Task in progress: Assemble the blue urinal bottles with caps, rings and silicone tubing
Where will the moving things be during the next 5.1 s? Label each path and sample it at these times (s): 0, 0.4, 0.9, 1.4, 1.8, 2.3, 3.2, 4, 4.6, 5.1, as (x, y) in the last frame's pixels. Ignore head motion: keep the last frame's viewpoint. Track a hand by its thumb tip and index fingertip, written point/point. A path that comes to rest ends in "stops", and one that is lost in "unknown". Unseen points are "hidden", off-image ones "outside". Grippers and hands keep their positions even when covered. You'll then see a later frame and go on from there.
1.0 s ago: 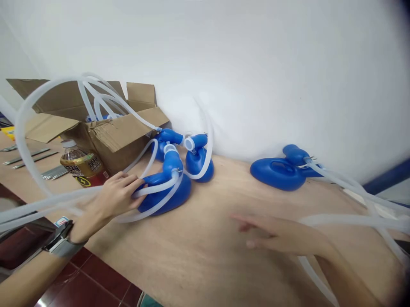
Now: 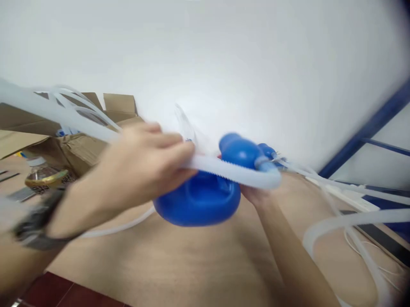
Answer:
blue urinal bottle: (197, 200) (231, 227) (231, 217) (227, 215) (235, 216) (238, 215) (239, 216) (242, 221) (252, 210) (253, 190)
blue funnel receiver: (242, 152) (252, 199) (252, 197) (251, 197) (262, 196) (263, 196) (262, 195) (244, 202) (244, 184) (229, 189)
translucent corrugated tube with end cap: (106, 135) (135, 203) (123, 206) (123, 199) (111, 197) (137, 233) (161, 231) (158, 242) (141, 215) (155, 211)
white silicone ring: hidden hidden hidden hidden (204, 193) (211, 190) (205, 185) (215, 191) (204, 187) (208, 207)
translucent cap with tab: hidden hidden hidden hidden hidden (253, 179) (258, 177) (244, 175) (250, 174) (255, 172)
left hand: (185, 165)/(162, 165) (229, 211)/(218, 208) (210, 196)/(220, 192) (207, 178)/(210, 180) (203, 177)/(198, 178) (221, 195)/(201, 201) (205, 179)/(197, 193) (216, 194)/(209, 203) (210, 188)/(197, 194) (243, 192)/(238, 171)
right hand: (254, 148)/(230, 148) (249, 181)/(245, 174) (249, 174)/(243, 173) (249, 175)/(243, 174) (255, 175)/(247, 172) (258, 174)/(248, 172) (264, 174)/(253, 170) (243, 172)/(239, 172) (253, 161)/(248, 163) (254, 168)/(247, 159)

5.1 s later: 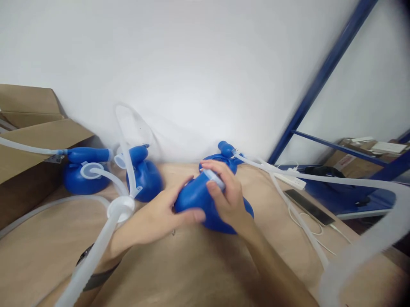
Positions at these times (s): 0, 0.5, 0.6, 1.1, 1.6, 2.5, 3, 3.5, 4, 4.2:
blue funnel receiver: (195, 195) (180, 183) (172, 177) (167, 177) (168, 186) (166, 181) (163, 172) (194, 175) (202, 176) (208, 172)
translucent corrugated tube with end cap: (93, 256) (73, 249) (55, 249) (49, 223) (50, 218) (19, 238) (9, 247) (71, 266) (85, 264) (86, 268)
white silicone ring: (166, 232) (169, 300) stops
translucent cap with tab: (214, 178) (216, 158) (213, 160) (168, 200) stops
white silicone ring: hidden (196, 171) (187, 166) (181, 170) (183, 180) (175, 204) (172, 212) (176, 214) stops
left hand: (201, 208)/(197, 180) (181, 204)/(187, 172) (174, 196)/(177, 166) (168, 190)/(175, 167) (168, 205)/(184, 173) (165, 205)/(175, 175) (165, 172)/(161, 168) (176, 184)/(166, 180) (175, 184)/(173, 190) (172, 182)/(168, 191)
right hand: (208, 178)/(202, 167) (222, 133)/(212, 148) (221, 135)/(211, 146) (178, 181)/(183, 169) (187, 188)/(190, 194) unknown

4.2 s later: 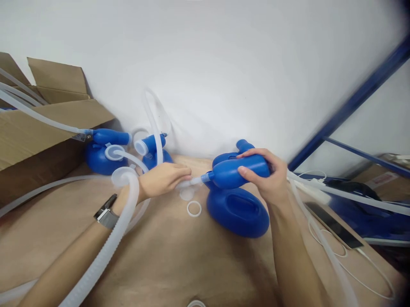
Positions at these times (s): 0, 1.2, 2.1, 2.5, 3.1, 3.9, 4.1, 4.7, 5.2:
blue funnel receiver: (238, 171) (227, 209) (191, 213) stops
translucent corrugated tube with end cap: (109, 247) (103, 239) (110, 267) (102, 285) (127, 289) (145, 119) (249, 39) (203, 99) (200, 111)
left hand: (193, 176)/(186, 184) (200, 171)/(190, 176) (198, 179)/(193, 175) (212, 194)/(206, 189) outside unknown
right hand: (236, 165)/(243, 158) (219, 209)/(222, 191) outside/(162, 286) (192, 244)/(182, 244) (150, 248)/(135, 219) (295, 55)/(268, 51) (294, 74)/(279, 69) (199, 171)/(201, 167) (208, 170)/(207, 165)

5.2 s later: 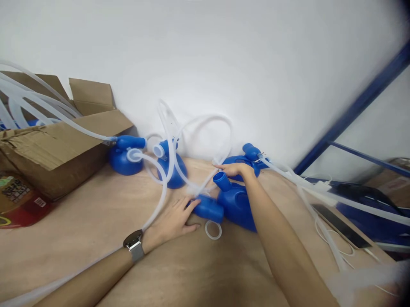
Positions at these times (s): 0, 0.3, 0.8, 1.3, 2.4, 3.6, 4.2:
blue funnel receiver: (208, 208) (208, 208) (207, 218) (231, 239) (227, 228) stops
blue urinal bottle: (126, 160) (126, 160) (126, 160) (131, 162) (136, 195) (137, 193) (143, 194)
blue funnel receiver with handle: (131, 142) (131, 142) (131, 142) (131, 142) (140, 171) (147, 173) (147, 176)
translucent corrugated tube with end cap: (45, 290) (45, 290) (45, 290) (45, 290) outside outside outside
left hand: (197, 225)/(201, 200) (195, 221)/(196, 199) (191, 213)/(194, 204) (143, 157)/(137, 147) (131, 216)/(142, 194) (107, 167)/(107, 182) (131, 186)/(120, 180)
right hand: (216, 171)/(216, 166) (208, 171)/(203, 166) (201, 230)/(193, 211) (197, 229)/(188, 213) (142, 181)/(141, 163) (150, 183)/(148, 164) (153, 184)/(148, 166)

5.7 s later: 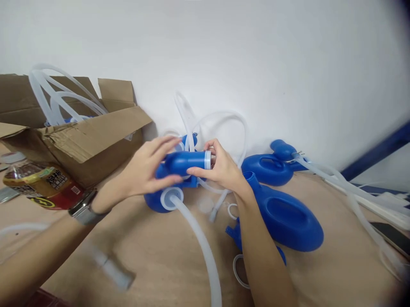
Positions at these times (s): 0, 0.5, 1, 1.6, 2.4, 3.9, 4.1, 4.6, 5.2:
blue funnel receiver with handle: (186, 163) (186, 167) (196, 171) (196, 171) (193, 167) (171, 154) (173, 155) (172, 157) (169, 154)
translucent corrugated tube with end cap: (22, 228) (22, 228) (22, 228) (22, 228) (22, 228) (40, 215) (41, 214) (47, 210) (59, 210)
translucent cap with tab: (208, 159) (207, 157) (213, 157) (213, 191) stops
white silicone ring: hidden hidden hidden (216, 169) (234, 186) (187, 208) stops
left hand: (179, 177)/(180, 143) (198, 180)/(195, 148) (208, 178)/(201, 152) (204, 181)/(202, 158) (200, 175)/(199, 157) (177, 149)/(171, 150) (179, 153)/(171, 154) (177, 154)/(169, 154) (176, 152)/(166, 153)
right hand: (187, 170)/(205, 152) (185, 158)/(204, 149) (206, 151)/(218, 138) (213, 193)/(216, 173) (229, 187)/(241, 198) (177, 190)/(176, 194) (178, 184)/(177, 188) (189, 166)/(187, 177) (201, 188)/(188, 184)

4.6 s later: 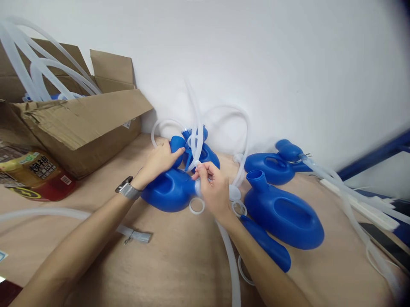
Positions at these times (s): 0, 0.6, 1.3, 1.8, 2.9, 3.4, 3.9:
blue urinal bottle: (168, 189) (169, 187) (173, 185) stops
blue funnel receiver with handle: (178, 149) (175, 146) (177, 147) (172, 143) (252, 207) stops
translucent corrugated tube with end cap: (35, 211) (52, 209) (52, 209) (52, 209) (52, 209) (52, 209) (198, 236)
white silicone ring: hidden (199, 180) (197, 180) (217, 199) (210, 203) stops
left hand: (184, 146)/(174, 146) (182, 144)/(170, 144) (183, 146)/(173, 144) (179, 142)/(166, 136) (201, 193)/(215, 180) (190, 178)/(192, 175) (154, 202)/(137, 204)
right hand: (201, 161)/(198, 173) (212, 186)/(198, 180) (190, 185)/(203, 192) (215, 199)/(227, 206) (245, 184)/(234, 180) (220, 231)/(202, 206) (206, 248)/(187, 222)

